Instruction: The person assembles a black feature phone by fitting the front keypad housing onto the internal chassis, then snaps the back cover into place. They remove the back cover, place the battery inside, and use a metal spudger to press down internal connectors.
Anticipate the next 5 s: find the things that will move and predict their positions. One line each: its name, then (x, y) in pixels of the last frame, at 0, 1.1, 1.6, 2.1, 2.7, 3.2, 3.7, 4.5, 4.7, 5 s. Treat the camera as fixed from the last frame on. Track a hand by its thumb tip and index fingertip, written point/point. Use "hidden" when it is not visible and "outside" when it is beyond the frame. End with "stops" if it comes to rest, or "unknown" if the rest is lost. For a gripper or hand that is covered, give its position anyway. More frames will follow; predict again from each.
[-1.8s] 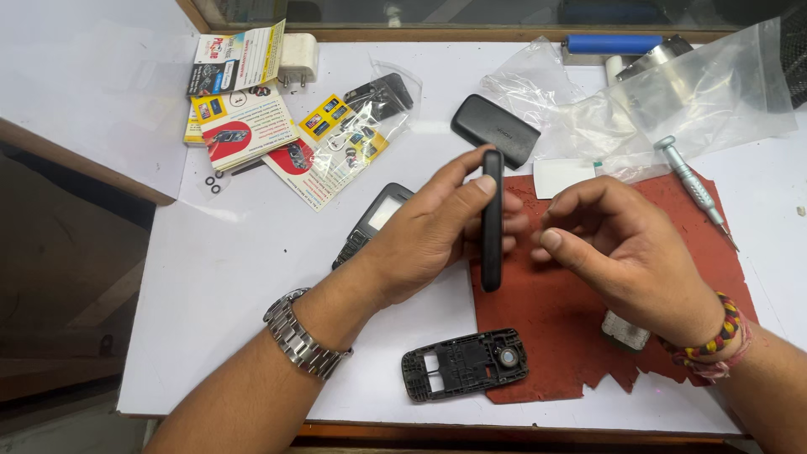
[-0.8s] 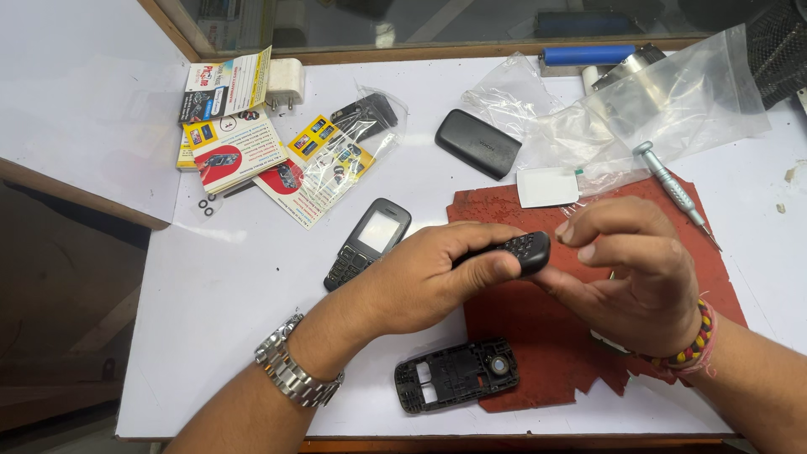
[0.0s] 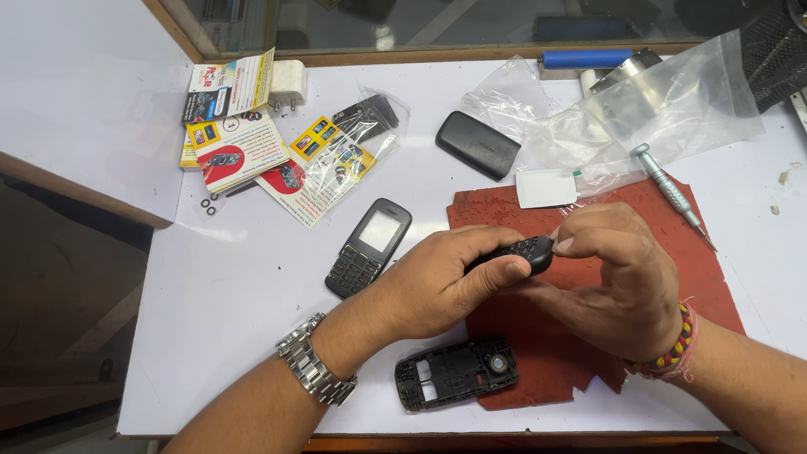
black full-length phone back cover: (517, 262) (508, 278) (495, 266) (506, 259) (521, 249) (513, 267) (513, 254) (557, 230) (595, 125) (579, 131)
black front keypad housing: (517, 251) (505, 264) (498, 249) (502, 238) (518, 240) (523, 249) (523, 239) (480, 230) (470, 228) (491, 261)
black inner chassis with white label: hidden hidden hidden hidden hidden hidden hidden (457, 220) (456, 223) (481, 256)
left hand: (526, 266)/(533, 256) (507, 241)/(501, 272) (489, 207)/(485, 278) (524, 247)/(516, 258) (513, 252)/(531, 248) (510, 240)/(516, 287) (516, 230)/(521, 273) (437, 156)/(485, 198) (463, 174)/(473, 218) (487, 204)/(504, 240)
right hand: (513, 286)/(568, 244) (502, 289)/(554, 266) (508, 281)/(514, 255) (513, 265)/(536, 248) (526, 274)/(575, 245) (526, 287)/(560, 245) (530, 270)/(553, 223) (613, 234)/(643, 212) (609, 160)/(646, 147) (574, 191)/(611, 155)

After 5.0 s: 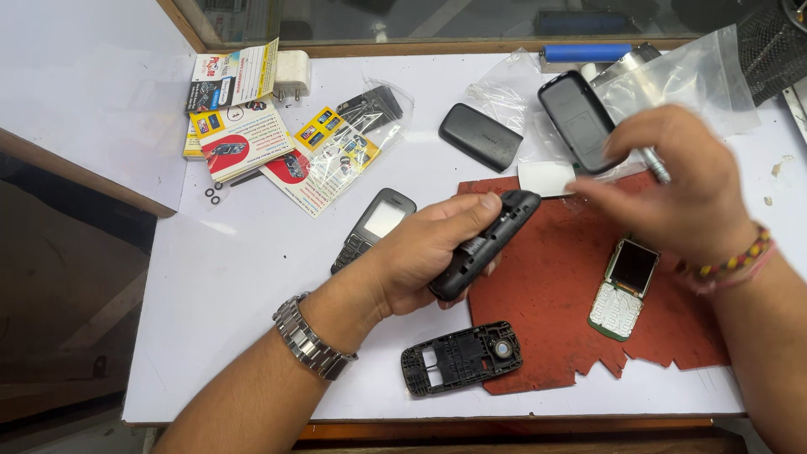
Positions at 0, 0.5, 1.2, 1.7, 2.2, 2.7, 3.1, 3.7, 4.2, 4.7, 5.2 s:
black front keypad housing: (493, 251) (507, 267) (504, 269) (496, 266) (500, 254) (508, 256) (514, 257) (474, 251) (490, 262) (491, 266) (487, 250)
black inner chassis with white label: (483, 246) (498, 262) (493, 262) (488, 260) (496, 256) (503, 260) (508, 260) (469, 247) (484, 258) (485, 262) (479, 244)
left hand: (490, 195)/(505, 231) (502, 216)/(521, 238) (491, 216)/(513, 240) (495, 212)/(520, 240) (523, 260)/(520, 241) (519, 266)/(532, 244) (516, 261)/(535, 254) (492, 196)/(490, 216) (518, 213)/(487, 219) (516, 219)/(485, 223) (497, 194)/(491, 207)
right hand: (574, 183)/(611, 147) (529, 245)/(582, 236) (524, 247)/(561, 241) (525, 236)/(574, 220) (532, 254)/(579, 241) (534, 266)/(579, 240) (533, 274)/(568, 250) (498, 283)/(525, 269) (506, 293)/(511, 287) (506, 308)/(514, 301) (501, 265)/(502, 254)

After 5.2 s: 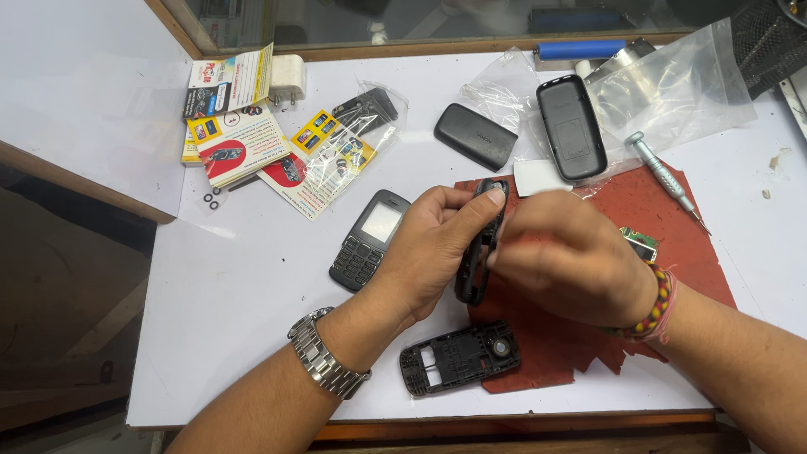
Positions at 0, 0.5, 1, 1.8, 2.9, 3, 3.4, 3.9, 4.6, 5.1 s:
black front keypad housing: (485, 248) (483, 246) (482, 250) (487, 254) (514, 215) (520, 202) (522, 180) stops
black inner chassis with white label: (477, 243) (469, 255) (460, 252) (461, 252) (417, 200) (404, 191) (308, 158) (312, 143) (297, 171) (297, 171)
black inner chassis with round speaker: (460, 358) (460, 358) (460, 358) (460, 358) (460, 358) (460, 358) (460, 358) (460, 358) (482, 337) (485, 227)
green circuit board with screen and white keypad: (637, 250) (637, 250) (637, 250) (637, 250) (637, 250) (637, 250) (637, 250) (637, 250) (601, 273) (600, 269)
left hand: (494, 193)/(488, 206) (478, 211)/(496, 235) (456, 215)/(515, 190) (451, 222)/(506, 219) (384, 147)/(434, 157) (378, 135)/(423, 144) (294, 109)/(294, 123) (341, 128)/(310, 108) (511, 361)/(528, 287) (457, 197)/(471, 193)
right hand: (498, 263)/(499, 253) (506, 249)/(513, 203) (492, 268)/(513, 229) (488, 274)/(505, 250) (526, 247)/(534, 227) (539, 233)/(549, 214) (564, 189)/(560, 171) (604, 245)/(620, 209) (576, 256)/(579, 214) (571, 270)/(581, 197)

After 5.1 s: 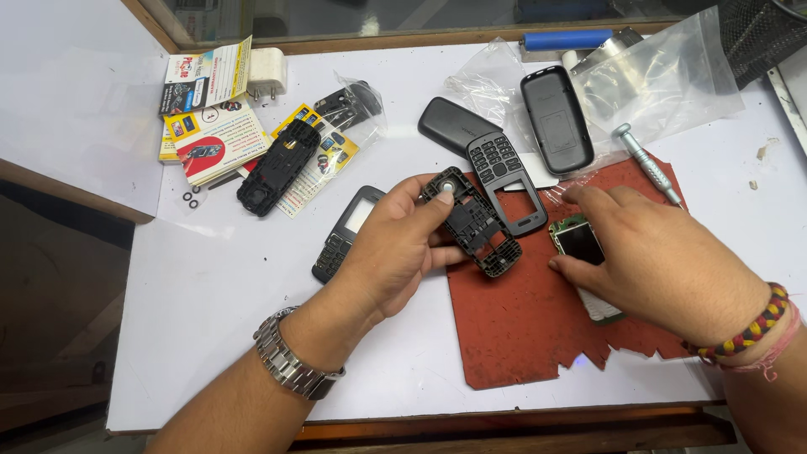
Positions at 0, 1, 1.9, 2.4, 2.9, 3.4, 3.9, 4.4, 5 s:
black inner chassis with round speaker: (472, 222) (490, 233) (505, 213) (501, 215) (487, 218) (488, 210) (475, 214) (420, 190) hidden
green circuit board with screen and white keypad: (586, 264) (512, 235) (513, 227) (513, 222) (489, 213) (490, 205) (477, 209) (422, 186) (437, 216)
left hand: (444, 192)/(460, 188) (469, 212)/(510, 201) (501, 242)/(508, 183) (500, 241)/(505, 179) (463, 207)/(462, 153) (500, 235)/(500, 194) (494, 235)/(487, 189) (437, 184)/(430, 160) (444, 195)/(460, 179)
right hand: (560, 264)/(571, 191) (501, 259)/(507, 201) (509, 259)/(544, 205) (510, 253)/(521, 205) (528, 244)/(506, 214) (533, 232)/(516, 205) (529, 248)/(506, 223) (524, 202)/(537, 169) (531, 221)/(542, 153)

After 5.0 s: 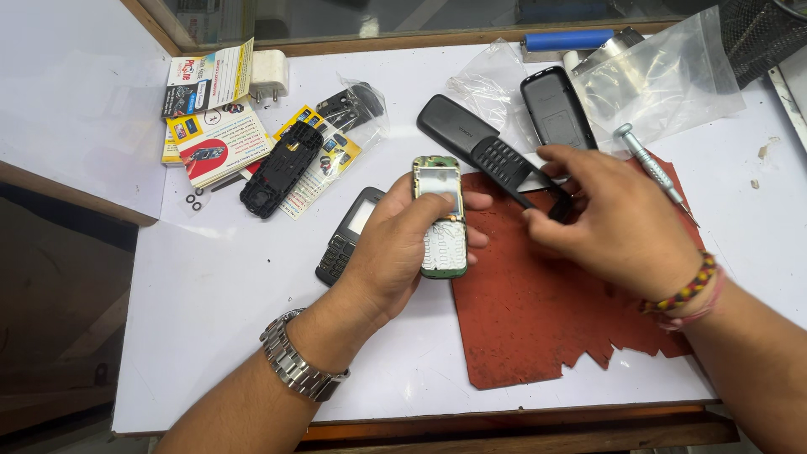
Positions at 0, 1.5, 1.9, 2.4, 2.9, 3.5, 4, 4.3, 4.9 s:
black front keypad housing: (522, 180) (492, 291) (486, 288) (485, 286) (509, 272) (533, 229) (505, 172) (496, 161) (495, 162)
green circuit board with screen and white keypad: (440, 217) (450, 309) hidden hidden hidden (502, 278) stops
left hand: (446, 195)/(462, 180) (469, 187)/(531, 273) (476, 196)/(522, 279) (501, 240)/(523, 273) (475, 209)/(516, 254) (462, 238)/(494, 212) (480, 212)/(486, 198) (482, 209)/(492, 193) (488, 219)/(494, 201)
right hand: (533, 221)/(544, 153) (562, 303)/(516, 269) (548, 307)/(498, 262) (549, 299)/(496, 256) (562, 300)/(551, 276) (579, 255)/(572, 234) (545, 231)/(545, 206) (509, 246)/(509, 218) (507, 249)/(510, 234)

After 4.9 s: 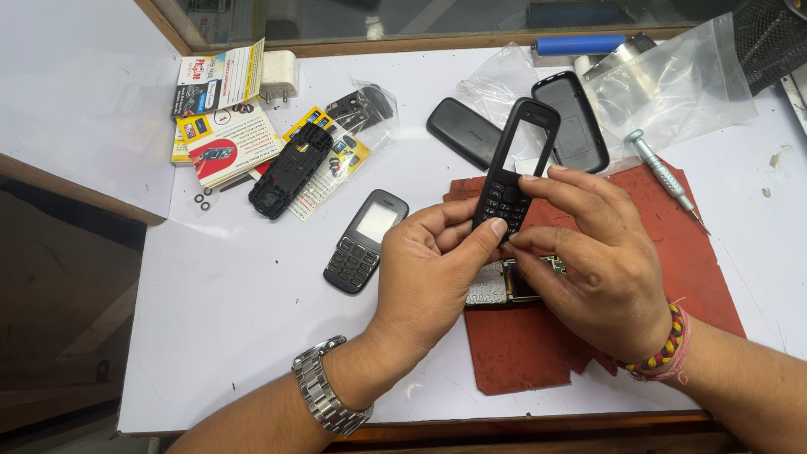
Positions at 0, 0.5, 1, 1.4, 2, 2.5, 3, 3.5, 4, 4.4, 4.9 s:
black front keypad housing: (517, 169) (507, 165) (520, 175) (532, 173) (571, 137) (594, 121) (514, 204) (515, 205) (518, 210) (532, 208) (539, 231)
black inner chassis with round speaker: (508, 288) (508, 288) (508, 288) (508, 288) (508, 288) (497, 234) hidden hidden hidden hidden hidden
green circuit board with screen and white keypad: (508, 284) (508, 284) (508, 284) (508, 284) (508, 284) (493, 230) (519, 186) (506, 188) hidden hidden hidden
left hand: (497, 224)/(503, 205) (489, 214)/(496, 199) (504, 231)/(509, 210) (499, 222)/(508, 205) (529, 285)/(496, 220) (515, 261)/(479, 220) (478, 213)/(511, 195) (473, 201)/(512, 187) (499, 229)/(522, 197) (505, 236)/(518, 191) (517, 256)/(539, 210)
right hand: (515, 253)/(519, 239) (515, 243)/(523, 225) (529, 234)/(539, 221) (554, 195)/(531, 198) (597, 169)/(574, 177) (614, 155)/(589, 158) (533, 232)/(520, 210) (529, 233)/(527, 196) (550, 201)/(547, 150) (583, 210)/(566, 180) (559, 257)/(560, 219)

